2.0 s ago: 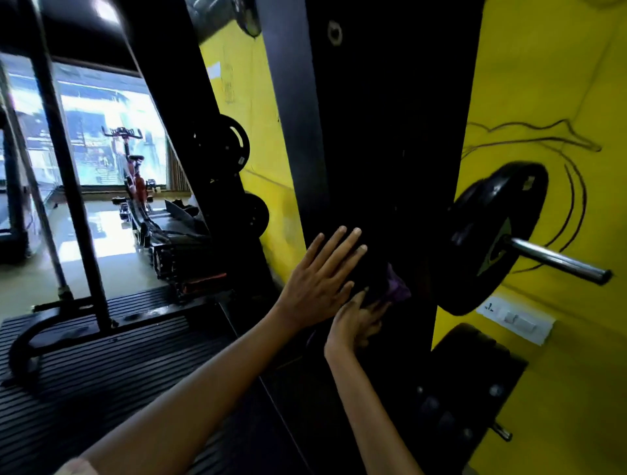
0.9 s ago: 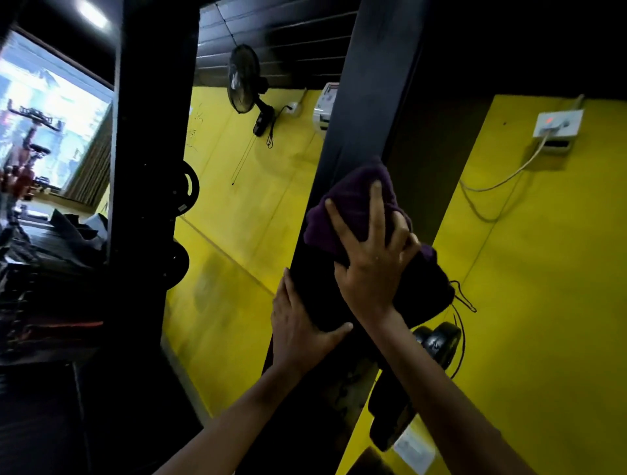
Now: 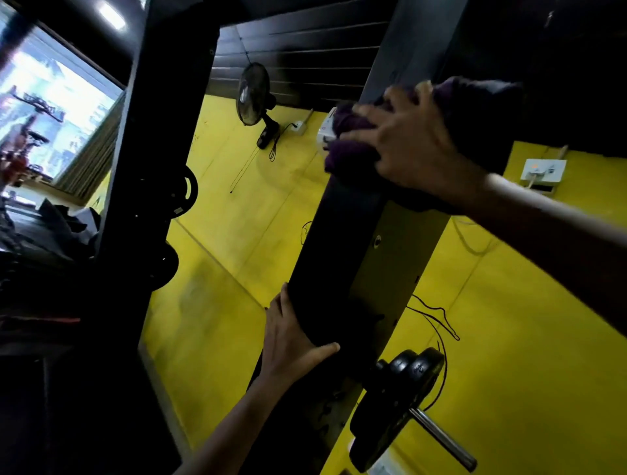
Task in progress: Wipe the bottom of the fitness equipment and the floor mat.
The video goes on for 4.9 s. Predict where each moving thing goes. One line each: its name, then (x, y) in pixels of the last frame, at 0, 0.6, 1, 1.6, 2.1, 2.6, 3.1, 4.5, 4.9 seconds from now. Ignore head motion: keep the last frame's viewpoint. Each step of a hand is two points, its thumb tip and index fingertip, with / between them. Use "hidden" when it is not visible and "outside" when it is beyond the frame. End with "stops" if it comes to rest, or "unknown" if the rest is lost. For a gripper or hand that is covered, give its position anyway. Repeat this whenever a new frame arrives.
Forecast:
purple cleaning cloth: (421, 137) (370, 212) (352, 257) (292, 345) (132, 466) outside hidden outside outside
left hand: (340, 345)/(286, 281) (336, 344)/(281, 284) (322, 387)/(272, 332) (258, 395)/(252, 366) (125, 408)/(157, 392) unknown
right hand: (367, 149)/(343, 117) (324, 232)/(313, 201) (309, 285)/(304, 261) (254, 351)/(247, 326) (79, 444)/(72, 388) outside unknown

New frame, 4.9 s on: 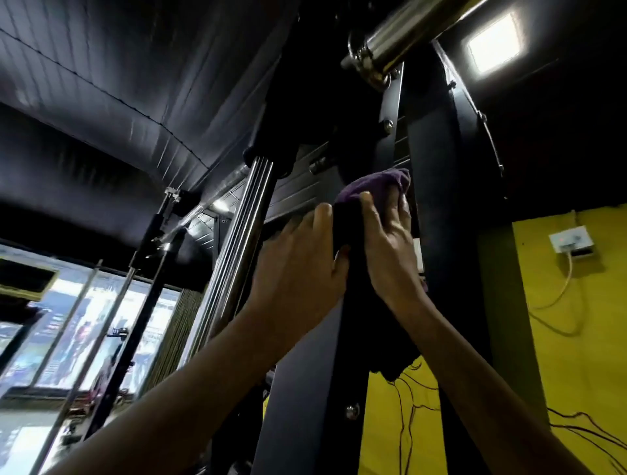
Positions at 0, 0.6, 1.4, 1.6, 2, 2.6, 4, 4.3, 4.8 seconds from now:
purple cleaning cloth: (377, 250) (367, 177) (367, 220) (399, 183) (349, 250) (343, 241) (336, 309) (330, 412) (308, 378)
left hand: (349, 238)/(339, 225) (230, 287)/(250, 195) (229, 309)/(206, 260) (223, 321)/(204, 301) (220, 353)/(192, 318) (213, 386)/(182, 382) (191, 473)/outside outside outside
right hand: (368, 194)/(389, 177) (357, 159)/(385, 124) (307, 288)/(297, 233) (331, 224)/(325, 178) (289, 304)/(279, 264) (288, 286)/(283, 262) (283, 331)/(264, 313) outside/(248, 468) (247, 435)/(249, 399)

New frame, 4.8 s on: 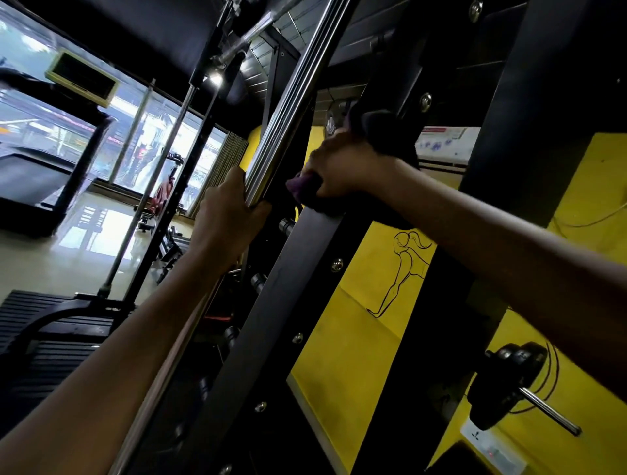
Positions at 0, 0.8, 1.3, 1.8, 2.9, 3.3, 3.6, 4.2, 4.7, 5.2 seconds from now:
purple cleaning cloth: (353, 166) (320, 219) (335, 219) (319, 273) (269, 316) (274, 320) (245, 361) (303, 332) (314, 325) (325, 301)
left hand: (263, 197)/(244, 193) (257, 212)/(241, 201) (255, 224)/(235, 214) (247, 244)/(224, 234) (219, 306)/(207, 304) (219, 305)/(204, 318) (218, 304)/(206, 316) (219, 305)/(208, 312) (214, 304)/(204, 315) (208, 305)/(194, 322)
right hand: (304, 186)/(306, 172) (274, 243)/(271, 229) (288, 247)/(285, 236) (284, 318)/(263, 305) (232, 353)/(229, 337) (247, 360)/(236, 340) (206, 402)/(204, 385) (244, 355)/(237, 332) (280, 314)/(285, 283) (295, 290)/(315, 263)

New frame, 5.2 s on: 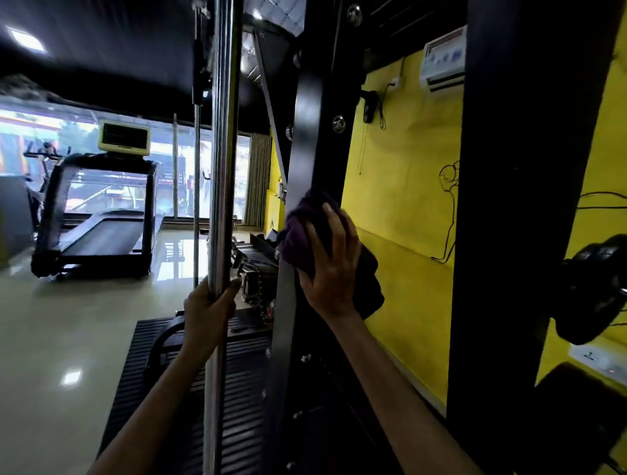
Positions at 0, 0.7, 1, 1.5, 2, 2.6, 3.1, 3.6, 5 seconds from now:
purple cleaning cloth: (325, 250) (329, 250) (314, 322) (290, 392) (296, 364) (296, 388) (291, 423) (291, 450) outside
left hand: (236, 282)/(226, 298) (235, 276)/(232, 287) (234, 279)/(231, 288) (239, 299)/(229, 297) (230, 425)/(213, 430) outside outside outside/(214, 472) outside
right hand: (296, 248)/(304, 218) (310, 246)/(322, 218) (301, 324)/(300, 302) (285, 406)/(282, 389) (274, 380)/(278, 358) (299, 437)/(286, 402) (276, 447)/(273, 415) outside/(270, 444) outside

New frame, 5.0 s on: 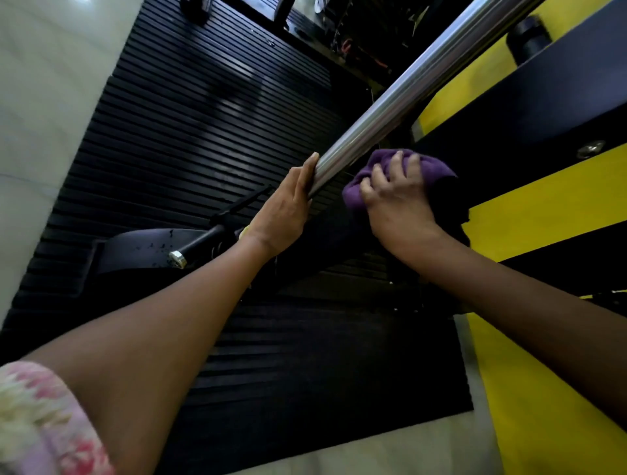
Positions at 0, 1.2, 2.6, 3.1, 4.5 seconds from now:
purple cleaning cloth: (404, 186) (300, 259) (287, 273) (290, 255) (301, 269)
left hand: (310, 199)/(322, 154) (197, 295)/(216, 236) (208, 298)/(216, 234) (206, 300)/(218, 233) (195, 296)/(220, 234)
right hand: (374, 200)/(375, 175) (288, 264)/(291, 253) (272, 282)/(275, 267) (273, 270)/(280, 257) (337, 265)/(332, 269)

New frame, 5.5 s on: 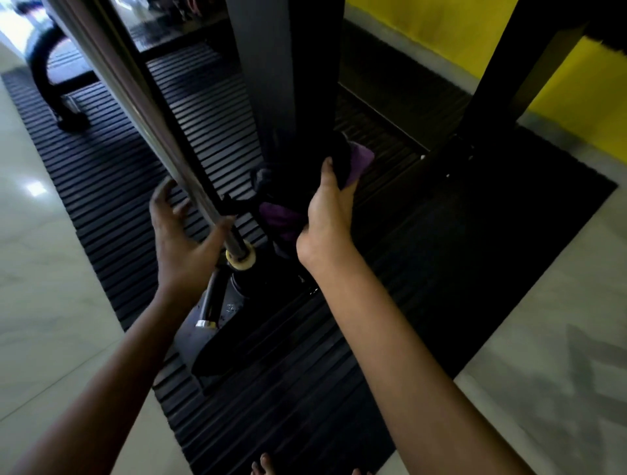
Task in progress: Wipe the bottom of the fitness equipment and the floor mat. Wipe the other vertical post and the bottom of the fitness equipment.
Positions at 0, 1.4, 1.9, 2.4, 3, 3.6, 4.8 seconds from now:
purple cleaning cloth: (309, 196) hidden hidden outside hidden hidden hidden

